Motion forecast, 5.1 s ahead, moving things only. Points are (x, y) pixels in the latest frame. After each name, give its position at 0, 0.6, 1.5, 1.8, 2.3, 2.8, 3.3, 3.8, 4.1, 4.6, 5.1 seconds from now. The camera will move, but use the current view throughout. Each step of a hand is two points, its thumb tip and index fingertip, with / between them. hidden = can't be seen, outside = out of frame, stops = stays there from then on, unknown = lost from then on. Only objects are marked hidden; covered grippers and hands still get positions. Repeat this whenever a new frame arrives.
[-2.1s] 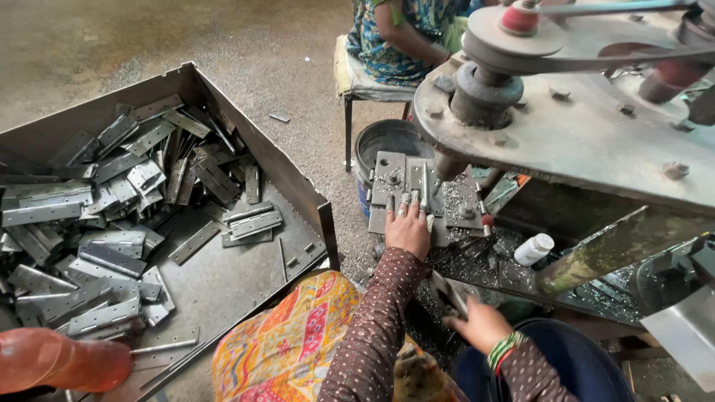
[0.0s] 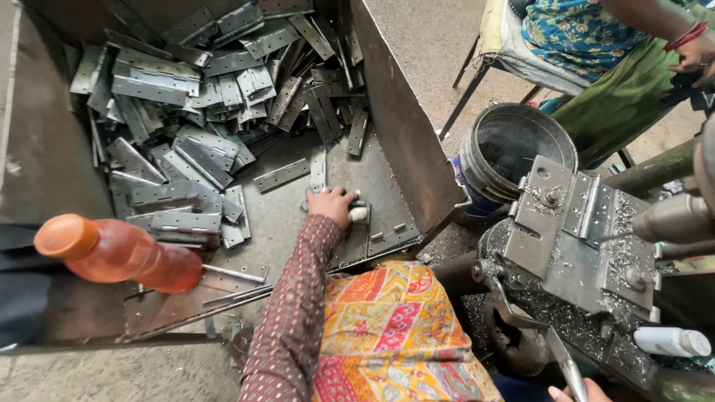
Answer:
steel butt hinge: (349, 212) (334, 235) (338, 245) (339, 248) (337, 248) (336, 245) (325, 245) (571, 276) (616, 292) (637, 295) (657, 308)
steel butt hinge: hidden (347, 256) (358, 267) (357, 269) (354, 271) (346, 267) (347, 275) stops
steel butt hinge: (318, 171) (322, 192) stops
left hand: (351, 214)/(354, 197) (330, 246)/(325, 222) (326, 258)/(315, 228) (321, 258)/(319, 237) (321, 260)/(319, 238) (318, 248)/(319, 235) (307, 245)/(309, 240) (526, 279)/(525, 258) (554, 321)/(570, 285) (590, 308)/(595, 286) (604, 320)/(606, 293)

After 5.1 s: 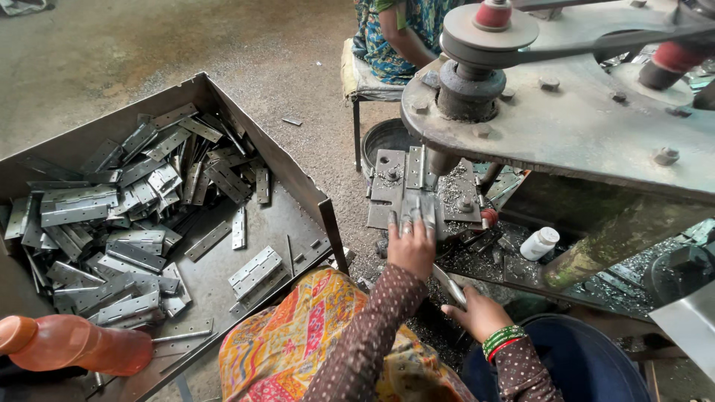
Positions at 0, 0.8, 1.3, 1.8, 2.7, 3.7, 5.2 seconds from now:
metal drill press lever handle: (451, 287) (451, 299) (448, 300) (447, 314) (453, 291) stops
steel butt hinge: (419, 208) (424, 214) (422, 198) (418, 199) (422, 181) (432, 239) (422, 201)
left hand: (430, 235)/(426, 217) (431, 244)/(421, 223) (414, 233)/(412, 223) (415, 232)/(411, 221) (421, 217)/(420, 208) (417, 257)/(425, 241) (430, 242)/(421, 224)
right hand: (444, 310)/(466, 295) (447, 317)/(469, 296) (446, 326)/(465, 306) (447, 329)/(464, 314) (449, 318)/(472, 304) (461, 282)/(477, 272) (452, 301)/(468, 292)

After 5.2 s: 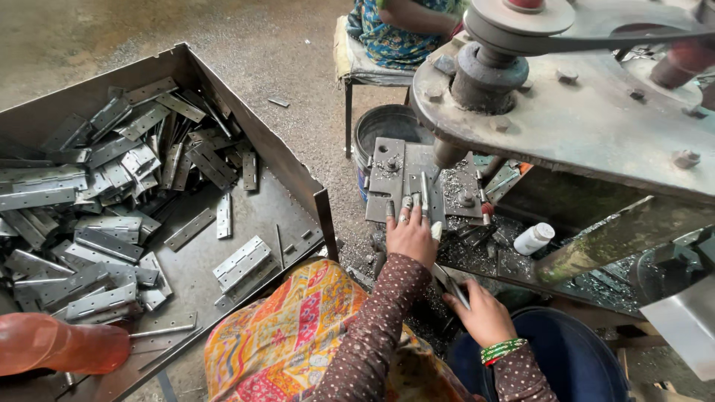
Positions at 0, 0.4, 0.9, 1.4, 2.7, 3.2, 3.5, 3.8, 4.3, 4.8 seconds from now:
metal drill press lever handle: (454, 288) (442, 309) (443, 298) (446, 289) (447, 292) (449, 291) (448, 299) (447, 287) (444, 298) (446, 301)
steel butt hinge: (423, 195) (420, 204) (414, 189) (415, 194) (421, 198) (419, 189) (424, 178) (421, 180) (420, 176) (421, 164)
left hand: (431, 237)/(422, 219) (415, 232)/(411, 220) (413, 222)/(409, 212) (413, 232)/(410, 223) (420, 236)/(416, 225) (416, 221)/(415, 209) (420, 213)/(419, 204) (416, 214)/(416, 205) (420, 217)/(418, 207) (421, 210)/(418, 205)
right hand: (451, 298)/(466, 288) (440, 323)/(456, 317) (442, 315)/(459, 298) (441, 317)/(462, 305) (443, 317)/(459, 304) (442, 316)/(463, 305) (443, 315)/(465, 317) (443, 314)/(463, 292) (440, 320)/(460, 304) (442, 329)/(460, 312)

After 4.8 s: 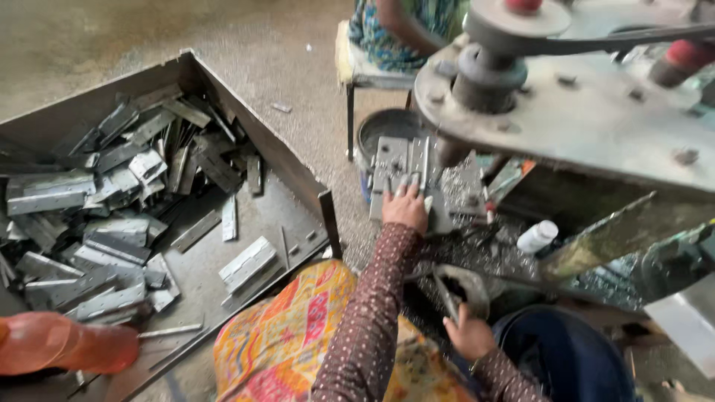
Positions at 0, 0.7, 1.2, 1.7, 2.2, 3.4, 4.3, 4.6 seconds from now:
metal drill press lever handle: (447, 299) (465, 291) (465, 290) (472, 294) (460, 289) (448, 295) (449, 281) (445, 305)
steel butt hinge: (248, 264) (242, 255) (249, 252) (232, 267) (252, 250) (429, 199) (424, 184) (427, 181)
left hand: (423, 209)/(420, 203) (266, 272)/(259, 259) (268, 257)/(253, 242) (252, 262)/(224, 247) (251, 256)/(247, 244) (419, 233)/(415, 220) (421, 226)/(418, 214) (425, 218)/(421, 206)
right hand: (443, 328)/(460, 311) (460, 312)/(476, 312) (460, 311)/(475, 311) (465, 313)/(477, 311) (454, 306)/(469, 307) (444, 320)/(461, 310) (447, 313)/(469, 300) (442, 324)/(460, 312)

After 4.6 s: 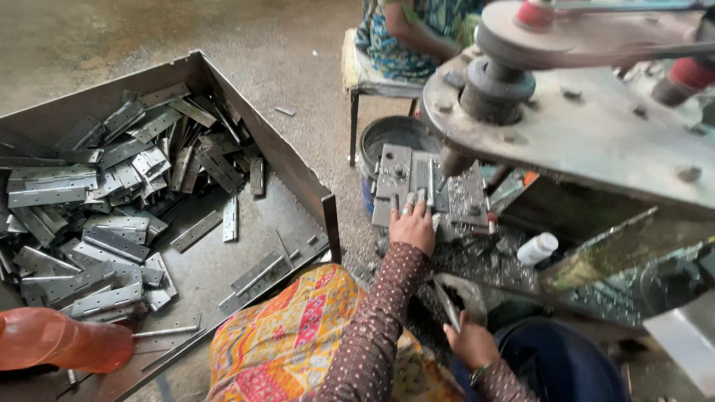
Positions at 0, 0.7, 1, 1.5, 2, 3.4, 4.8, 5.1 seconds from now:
metal drill press lever handle: (448, 307) (448, 302) (454, 286) (467, 298) (465, 296) (454, 294) (454, 296) (452, 288)
steel butt hinge: (430, 183) (427, 163) (431, 198) (458, 225) (422, 199) (426, 189) (428, 164) (425, 169)
left hand: (428, 220)/(425, 208) (423, 205)/(422, 199) (430, 240)/(431, 224) (454, 232)/(448, 233) (418, 236)/(416, 214) (424, 219)/(421, 210) (424, 202)/(423, 194) (423, 204)/(422, 199)
right hand: (444, 326)/(463, 314) (446, 327)/(464, 315) (463, 289)/(480, 279) (482, 285)/(496, 273) (477, 287)/(487, 279) (448, 316)/(468, 306) (451, 317)/(471, 314) (448, 315)/(469, 302)

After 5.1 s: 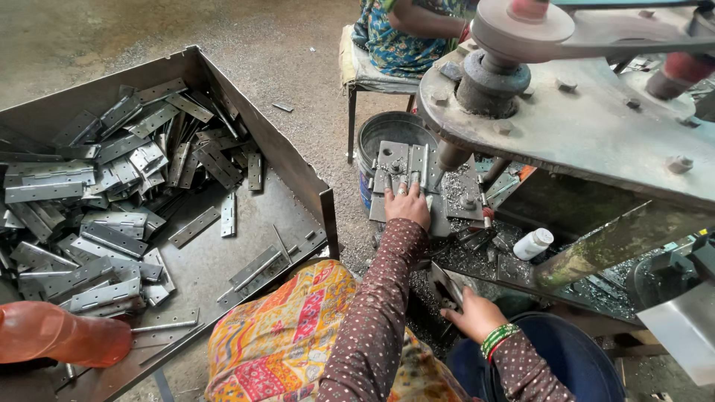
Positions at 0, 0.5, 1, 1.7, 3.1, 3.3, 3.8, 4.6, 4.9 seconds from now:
metal drill press lever handle: (449, 287) (449, 307) (462, 291) (453, 295) (445, 297) (451, 289) (449, 299) (452, 292) (445, 301)
steel butt hinge: (255, 268) (255, 268) (266, 262) (407, 213) (419, 193) (424, 197) (427, 193) (426, 167) (426, 162)
left hand: (421, 202)/(420, 197) (393, 226)/(394, 210) (268, 265)/(262, 249) (419, 243)/(403, 222) (418, 224)/(416, 215) (421, 231)/(417, 220) (422, 219)/(421, 208) (424, 206)/(424, 196) (422, 203)/(420, 197)
right hand: (445, 314)/(466, 302) (444, 325)/(458, 316) (456, 314)/(470, 315) (447, 319)/(470, 302) (442, 323)/(463, 314) (446, 318)/(467, 305) (444, 321)/(466, 308) (447, 320)/(468, 307) (440, 328)/(460, 316)

